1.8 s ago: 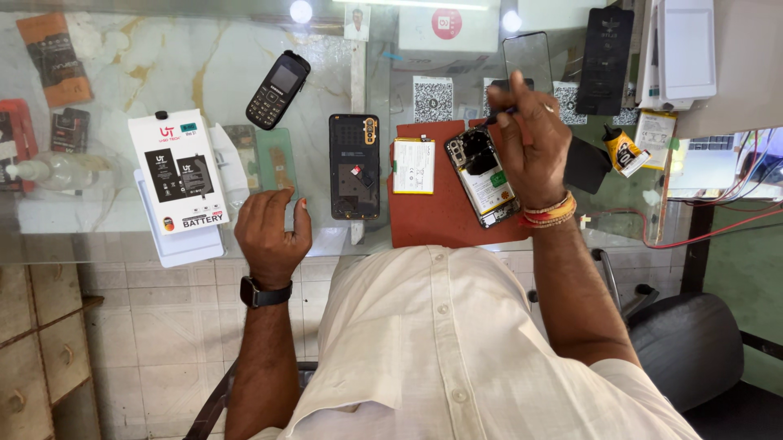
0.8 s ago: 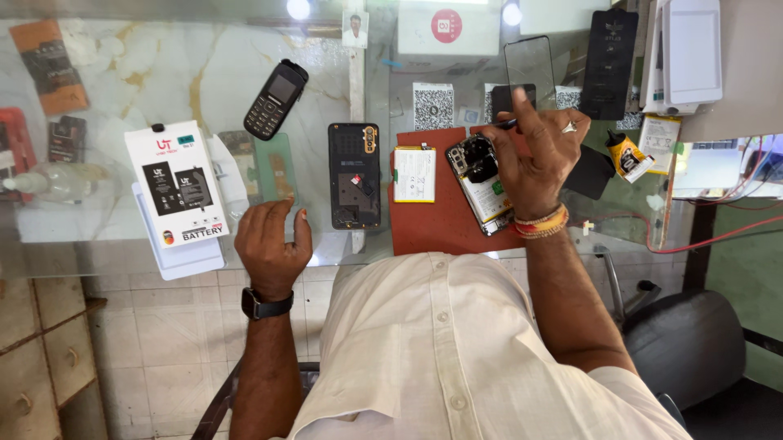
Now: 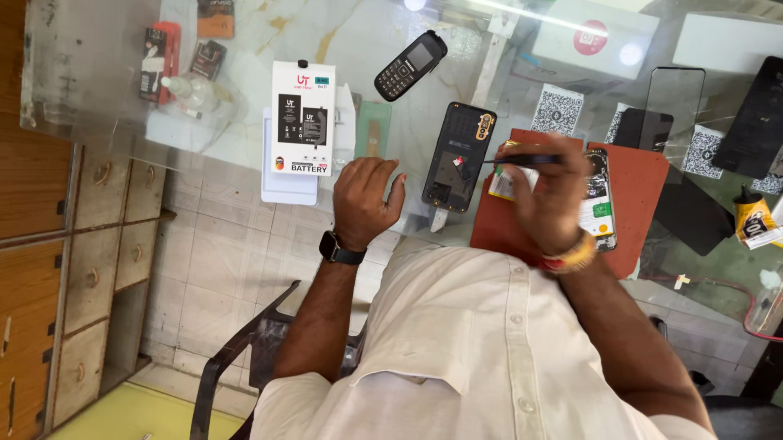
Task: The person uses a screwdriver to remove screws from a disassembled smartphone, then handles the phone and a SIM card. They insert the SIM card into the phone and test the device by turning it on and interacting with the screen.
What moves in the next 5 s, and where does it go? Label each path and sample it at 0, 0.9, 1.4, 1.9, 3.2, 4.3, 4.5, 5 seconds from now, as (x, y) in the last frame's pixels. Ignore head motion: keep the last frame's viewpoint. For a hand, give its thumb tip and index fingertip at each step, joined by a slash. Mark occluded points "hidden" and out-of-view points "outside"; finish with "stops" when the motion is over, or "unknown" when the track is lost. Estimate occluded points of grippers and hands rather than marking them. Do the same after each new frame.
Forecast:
dark precision screwdriver: (524, 160) (482, 145) (629, 176) (631, 174) (629, 177) (599, 166) (601, 159) (610, 158)
right hand: (512, 167)/(551, 138) (471, 154)/(499, 114) (607, 177)/(682, 152) (611, 179)/(680, 155) (607, 180)/(675, 155) (584, 162)/(619, 128) (590, 162)/(625, 126) (599, 165)/(630, 128)

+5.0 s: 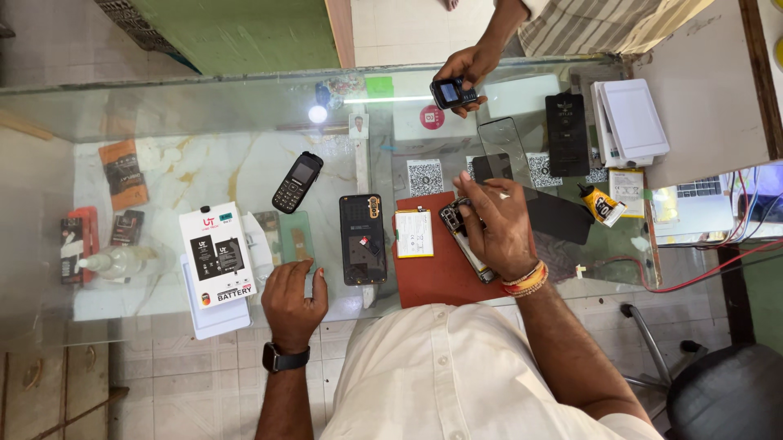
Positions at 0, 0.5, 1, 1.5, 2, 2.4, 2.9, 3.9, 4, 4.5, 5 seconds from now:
dark precision screwdriver: (464, 202) (470, 201) (461, 197) (463, 197) (466, 196) (461, 198) (460, 204) (474, 221) (470, 223) (420, 267) (372, 293)
left hand: (317, 269)/(310, 261) (318, 270)/(312, 264) (303, 265)/(297, 260) (294, 261)/(287, 257) (300, 261)/(293, 257) (312, 264)/(306, 259) (317, 267)/(311, 261) (315, 264)/(307, 260) (316, 265)/(309, 261) (347, 286)/(340, 269) (378, 301)/(380, 280)
right hand: (462, 208)/(462, 178) (462, 198)/(469, 173) (456, 199)/(454, 174) (457, 204)/(451, 178) (460, 198)/(459, 170) (460, 202)/(459, 177) (457, 205)/(462, 180) (462, 222)/(484, 203) (460, 226)/(478, 208) (419, 269)/(428, 258) (392, 289)/(396, 284)

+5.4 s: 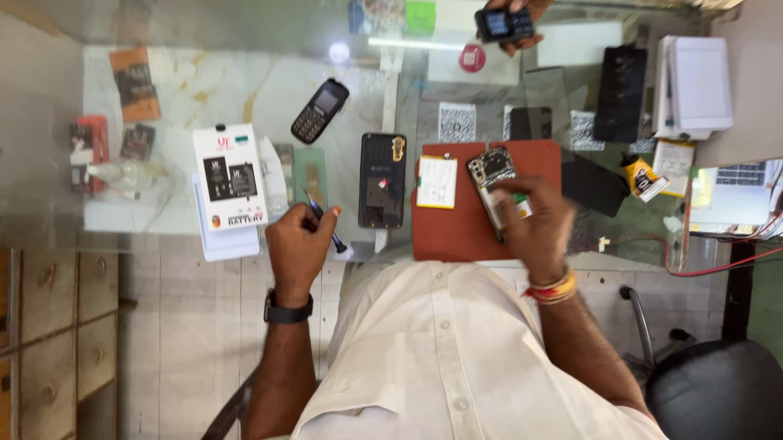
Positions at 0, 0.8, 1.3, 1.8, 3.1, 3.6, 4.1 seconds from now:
dark precision screwdriver: (325, 225) (343, 187) (338, 190) (339, 178) (346, 174) hidden hidden
black phone back cover: (382, 181) (382, 181) (382, 181) (382, 181) (382, 181) (399, 173) (336, 174)
small SIM tray with red SIM card: (384, 187) (384, 187) (384, 187) (395, 183) (528, 172) stops
left hand: (337, 212)/(322, 228) (362, 202)/(343, 211) (358, 214)/(345, 211) (368, 205)/(351, 198) (352, 181)/(346, 188) (378, 180)/(374, 184) (331, 187)/(328, 187)
right hand: (493, 194)/(501, 187) (417, 209)/(421, 207) (390, 197)/(395, 193) (405, 183)/(413, 183) (456, 197)/(461, 189) (412, 213)/(414, 190) (380, 211)/(395, 209)

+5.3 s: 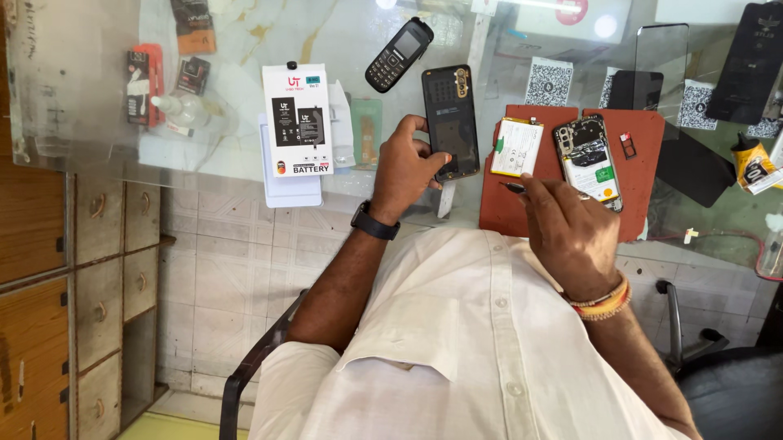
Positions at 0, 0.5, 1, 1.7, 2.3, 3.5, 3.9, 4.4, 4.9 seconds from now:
dark precision screwdriver: (514, 188) (506, 162) (470, 153) (536, 148) (574, 163) (542, 205) (538, 216) (679, 193) (699, 151)
left hand: (447, 154)/(432, 130) (429, 177)/(424, 168) (436, 189)/(432, 171) (462, 167)/(473, 152) (467, 171)/(471, 164) (471, 198)/(470, 192) (478, 215)/(477, 207) (459, 184)/(462, 176) (410, 177)/(412, 179)
right hand: (523, 194)/(529, 174) (501, 167)/(528, 130) (468, 157)/(488, 120) (533, 153)/(575, 123) (560, 165)/(623, 134) (528, 211)/(587, 183) (527, 226)/(578, 193) (659, 193)/(745, 179) (681, 154)/(774, 138)

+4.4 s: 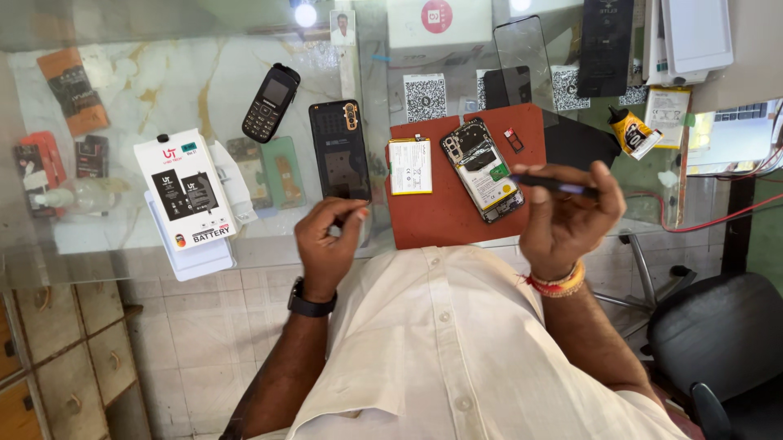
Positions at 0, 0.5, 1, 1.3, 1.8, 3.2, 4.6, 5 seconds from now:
dark precision screwdriver: (551, 185) (563, 139) (555, 140) (543, 139) (524, 134) (475, 133) (464, 122) (466, 118)
left hand: (365, 212)/(365, 204) (317, 215)/(319, 217) (333, 218)/(320, 237) (329, 216)/(320, 234) (326, 214)/(320, 231) (329, 212)/(323, 227) stops
right hand: (538, 186)/(596, 164) (552, 142)/(616, 118) (543, 143)/(601, 116) (533, 141)/(588, 113) (515, 137)/(570, 106) (473, 133)/(492, 106) (457, 120)/(464, 87) (471, 114)/(466, 79)

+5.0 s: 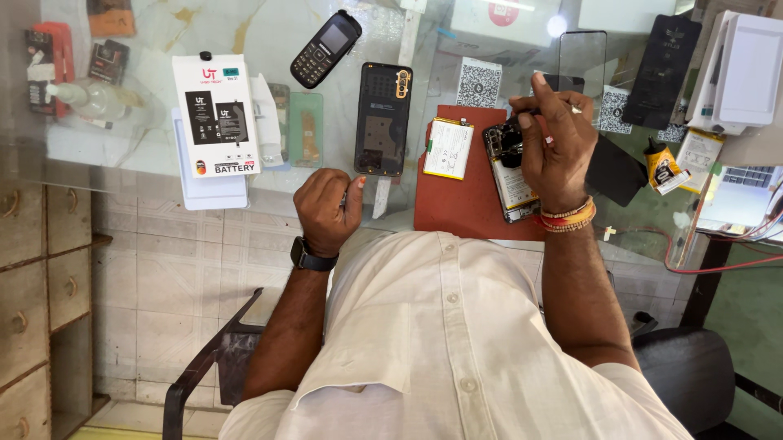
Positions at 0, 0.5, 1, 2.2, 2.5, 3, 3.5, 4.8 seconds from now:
dark precision screwdriver: (521, 112) (531, 112) (521, 116) (516, 115) (522, 118) (508, 126) (494, 134) (417, 123)
black phone back cover: (383, 119) (383, 119) (383, 119) (383, 119) (383, 119) (383, 119) (383, 119) (361, 115)
white phone battery with yellow edges: (448, 148) (448, 148) (448, 148) (448, 148) (448, 148) (448, 147) (330, 163) (330, 177)
left hand: (359, 173)/(348, 190) (361, 176)/(348, 192) (359, 174)/(347, 189) (364, 169)/(352, 179) (428, 153)/(412, 149) (428, 137)/(419, 142) (316, 157)/(307, 155) (335, 98)/(329, 105)
right hand: (526, 110)/(535, 73) (535, 111)/(534, 77) (515, 114)/(526, 82) (513, 115)/(527, 81) (512, 114)/(530, 87) (510, 114)/(529, 91) (478, 145)/(509, 113) (403, 147)/(412, 135)

